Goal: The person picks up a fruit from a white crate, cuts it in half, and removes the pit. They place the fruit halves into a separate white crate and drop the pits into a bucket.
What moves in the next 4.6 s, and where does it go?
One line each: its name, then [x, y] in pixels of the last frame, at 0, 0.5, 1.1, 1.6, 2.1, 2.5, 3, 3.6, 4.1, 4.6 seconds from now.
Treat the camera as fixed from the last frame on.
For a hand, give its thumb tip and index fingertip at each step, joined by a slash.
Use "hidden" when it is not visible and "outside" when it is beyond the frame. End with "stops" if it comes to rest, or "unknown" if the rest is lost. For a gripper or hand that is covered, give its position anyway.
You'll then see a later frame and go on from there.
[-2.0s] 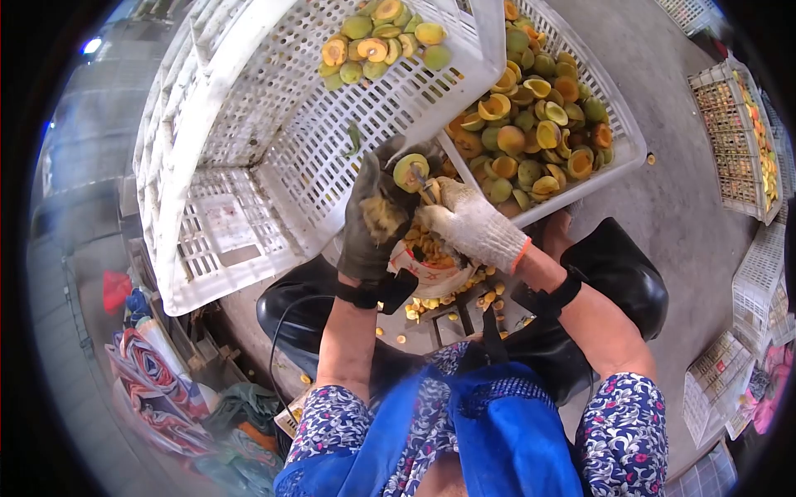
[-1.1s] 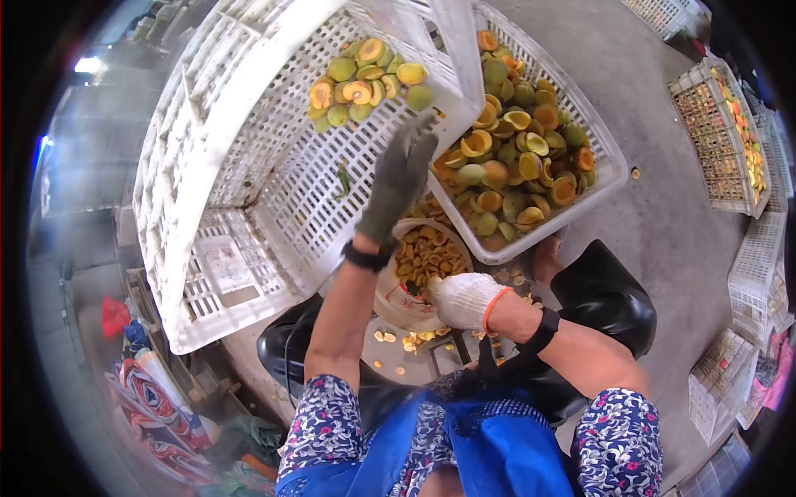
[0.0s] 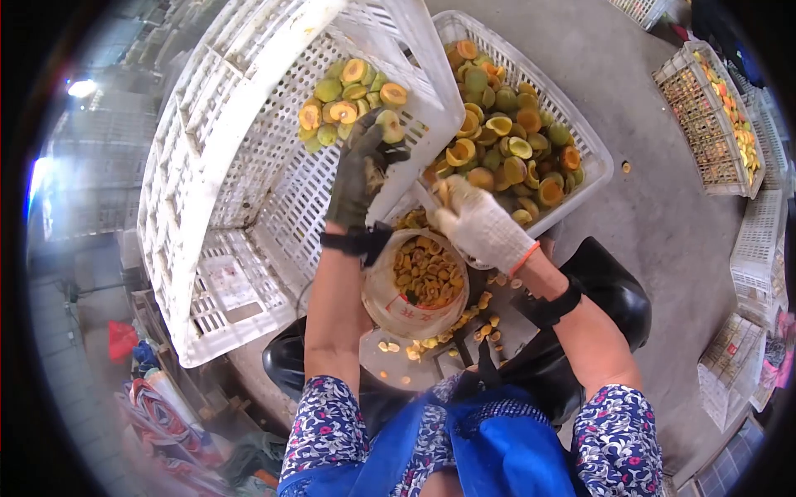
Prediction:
small pitting knife: [438, 193] [415, 208] [412, 230] [411, 252] [414, 235] [417, 221] [420, 203] [418, 220] [411, 233] hidden
green fruit half: [389, 127] [393, 203] [401, 220] [394, 243] [375, 235] hidden hidden hidden hidden hidden
orange fruit half: [343, 112] [343, 112] [343, 112] [343, 112] [343, 112] [344, 111] [393, 175] [407, 206] [400, 218] [393, 244]
left hand: [389, 129]/[391, 119] [362, 199]/[392, 177] [377, 202]/[409, 204] [356, 216]/[396, 220] [361, 201]/[390, 217] [344, 108]/[332, 89] [393, 181]/[388, 159] [380, 206]/[408, 188] [367, 199]/[407, 201] [372, 214]/[405, 229]
right hand: [442, 212]/[445, 196] [424, 231]/[428, 213] [420, 252]/[426, 239] [412, 271]/[410, 251] [441, 310]/[444, 310] [444, 299]/[446, 294] [430, 224]/[437, 207] [427, 249]/[427, 237] [418, 255]/[421, 242] [438, 303]/[438, 297]

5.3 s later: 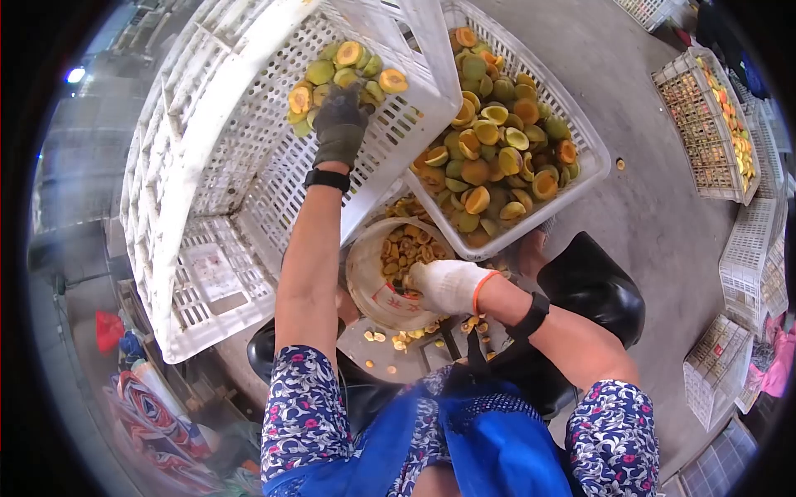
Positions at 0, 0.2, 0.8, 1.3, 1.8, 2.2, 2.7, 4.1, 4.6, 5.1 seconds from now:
small pitting knife: hidden hidden [402, 189] [402, 201] [407, 202] [406, 205] [397, 219] [415, 219] [408, 199] [412, 206]
pale green fruit half: [352, 100] [353, 99] [367, 171] [386, 192] [390, 193] [394, 197] [386, 207] [469, 206] stops
green fruit half: hidden hidden [374, 99] [374, 99] [374, 99] [374, 99] [374, 99] [363, 150] [390, 191] [399, 194]
left hand: [365, 105]/[356, 82] [361, 111]/[351, 93] [353, 173]/[357, 164] [379, 199]/[373, 193] [376, 200]/[382, 182] [368, 204]/[392, 178] [352, 186]/[391, 187] [343, 139]/[365, 143] [363, 182]/[399, 172] [371, 191]/[397, 171]
right hand: [425, 295]/[425, 287] [429, 307]/[431, 301] [404, 224]/[409, 203] [406, 229]/[406, 208] [409, 222]/[407, 204] [405, 236]/[405, 213] [408, 240]/[408, 229] [419, 245]/[421, 231] [419, 223]/[422, 210] [423, 236]/[419, 221]

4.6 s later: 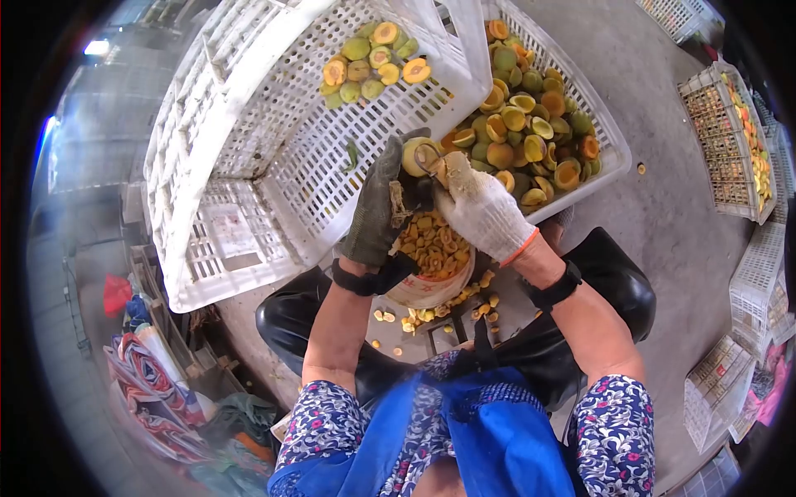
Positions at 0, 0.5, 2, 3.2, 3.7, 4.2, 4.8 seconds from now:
small pitting knife: [435, 168] [438, 176] hidden [436, 171] [426, 187] hidden hidden
green fruit half: [419, 157] [427, 163] [483, 163] stops
yellow-orange fruit half: [417, 71] [417, 71] [417, 67] [421, 151] [419, 170] [409, 199] [496, 218]
left hand: [394, 142]/[429, 141] [401, 153]/[427, 140] [415, 72]/[409, 68] [403, 159]/[414, 138] [390, 134]/[432, 151] [401, 168]/[422, 186] [396, 76]/[384, 69]
right hand: [443, 192]/[447, 179] [446, 207]/[443, 192] [448, 266]/[451, 260] [432, 195]/[436, 176] [431, 214]/[433, 211] [434, 268]/[437, 264] [451, 267]/[453, 262]

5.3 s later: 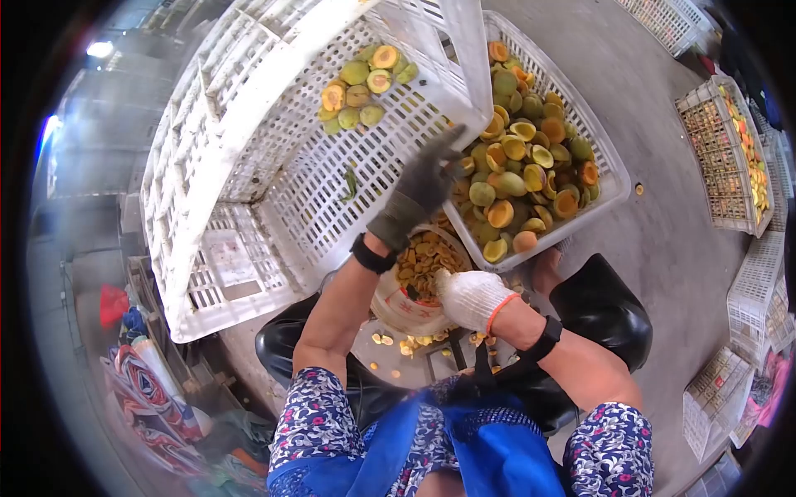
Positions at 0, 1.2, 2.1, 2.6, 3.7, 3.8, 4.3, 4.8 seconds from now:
small pitting knife: hidden [434, 211] [436, 214] [440, 209] [430, 226] [429, 228] [415, 252] hidden
yellow-green fruit half: [371, 114] [419, 195] [426, 205] [420, 193] [427, 210] [423, 212] [399, 222] hidden
left hand: [447, 153]/[450, 125] [391, 188]/[418, 170] [396, 186]/[430, 186] [408, 201]/[415, 169] [405, 185]/[433, 181] [394, 181]/[428, 185] [367, 191]/[391, 210] [363, 118]/[348, 108]
right hand: [446, 294]/[449, 285] [436, 240]/[439, 223] [435, 244]/[443, 223] [435, 234]/[433, 222] [434, 250]/[437, 232] [433, 256]/[436, 237] [417, 281]/[426, 292] [447, 289]/[448, 277]

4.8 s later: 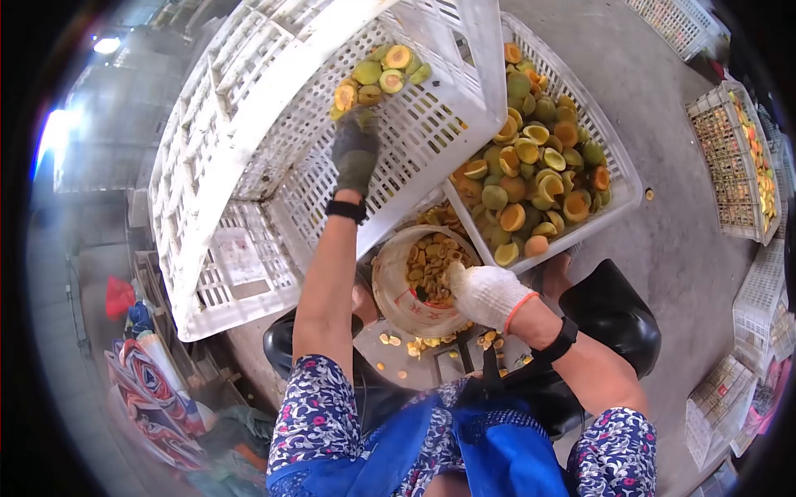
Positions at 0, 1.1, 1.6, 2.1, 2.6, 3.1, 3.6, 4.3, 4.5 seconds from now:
small pitting knife: hidden [447, 206] [455, 210] [444, 233] [439, 226] [448, 238] [451, 254] hidden hidden
yellow-green fruit half: [361, 117] [417, 189] [442, 194] [434, 218] [424, 216] [440, 235] [447, 250] [415, 263] [385, 239]
left hand: [376, 118]/[360, 108] [401, 201]/[413, 168] [441, 210]/[430, 176] [435, 213]/[447, 198] [394, 191]/[434, 189] [412, 205]/[452, 207] [414, 214]/[460, 229] [395, 227]/[423, 245] [364, 210]/[393, 215]
right hand: [458, 293]/[459, 280] [444, 239]/[454, 219] [454, 235]/[459, 225] [439, 248]/[436, 224] [438, 242]/[438, 212] [445, 257]/[442, 230] [449, 278]/[438, 257] [421, 301]/[420, 307] [448, 319]/[449, 310]

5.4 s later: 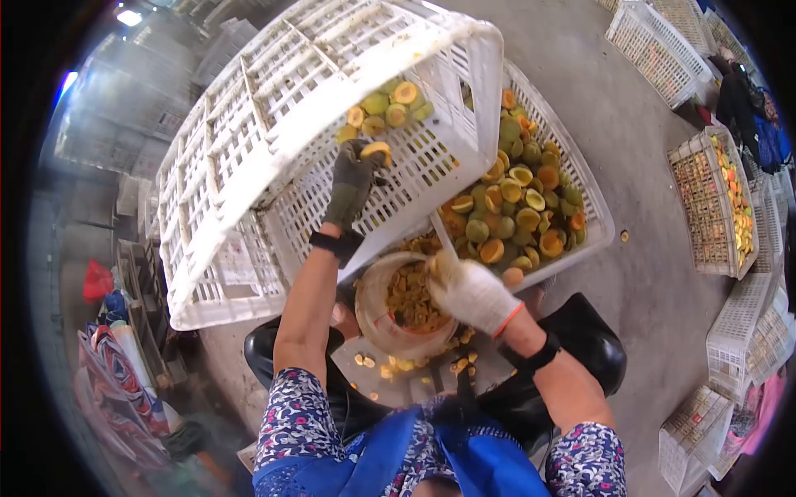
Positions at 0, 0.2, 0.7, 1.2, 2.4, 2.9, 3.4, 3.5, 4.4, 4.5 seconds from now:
orange fruit half: [376, 154] [414, 198] [438, 221] [440, 221] [402, 255] [585, 229] stops
orange-fleshed fruit half: hidden [351, 140] [351, 140] [351, 140] [351, 140] [347, 132] [355, 158] [370, 186] [449, 229] [449, 230]
left hand: [376, 151]/[369, 150] [414, 201]/[412, 187] [431, 232]/[432, 202] [419, 222]/[441, 203] [398, 227]/[422, 245] [359, 130]/[343, 120] [337, 163]/[352, 148] [348, 183]/[369, 173] [427, 236]/[438, 208] [420, 235]/[437, 206]
right hand: [438, 287]/[440, 277] [440, 254]/[454, 245] [443, 263]/[448, 250] [445, 265]/[455, 248] [434, 324]/[438, 318] [443, 310]/[447, 305] [439, 285]/[444, 273] [436, 278]/[442, 265] [445, 264]/[444, 253] [444, 268]/[439, 264]

